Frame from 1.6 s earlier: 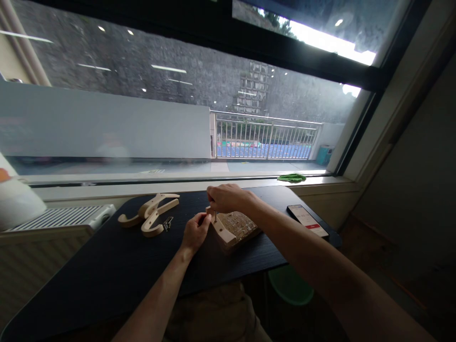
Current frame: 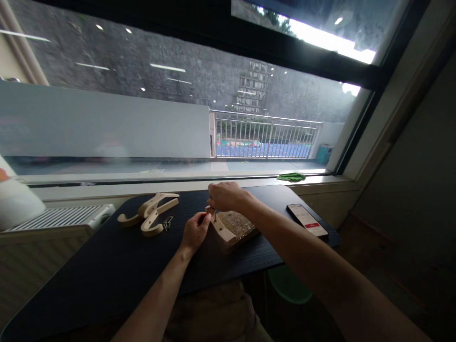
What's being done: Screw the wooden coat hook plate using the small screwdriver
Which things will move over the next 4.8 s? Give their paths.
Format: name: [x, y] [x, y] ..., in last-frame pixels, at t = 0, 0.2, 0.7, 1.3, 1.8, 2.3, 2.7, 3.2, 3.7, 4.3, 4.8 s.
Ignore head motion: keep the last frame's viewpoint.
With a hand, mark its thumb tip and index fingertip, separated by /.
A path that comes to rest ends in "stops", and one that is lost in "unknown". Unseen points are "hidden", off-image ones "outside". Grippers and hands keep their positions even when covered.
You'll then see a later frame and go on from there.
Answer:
small screwdriver: [214, 208] [214, 211] [215, 208] [215, 211] [212, 212] [216, 212] [218, 218] [219, 217] [219, 218] [217, 216] [215, 219]
wooden coat hook plate: [221, 228] [222, 229] [221, 229] [219, 226] [218, 228] [217, 232] [219, 238] stops
rough wooden block: [239, 226] [239, 226] [239, 226] [239, 226] [239, 226] [238, 235] [240, 241] [243, 238] stops

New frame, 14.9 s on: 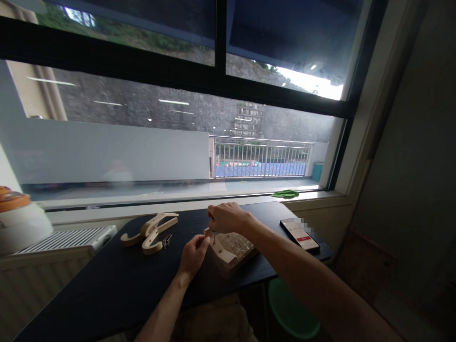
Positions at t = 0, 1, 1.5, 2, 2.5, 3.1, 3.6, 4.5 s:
right hand: [211, 223]/[212, 216] [209, 221]/[214, 220] [207, 218]/[211, 216] [209, 217]/[213, 219] [210, 213]/[210, 215] [211, 216]/[204, 213] [209, 217]/[207, 215] [217, 217]/[209, 209]

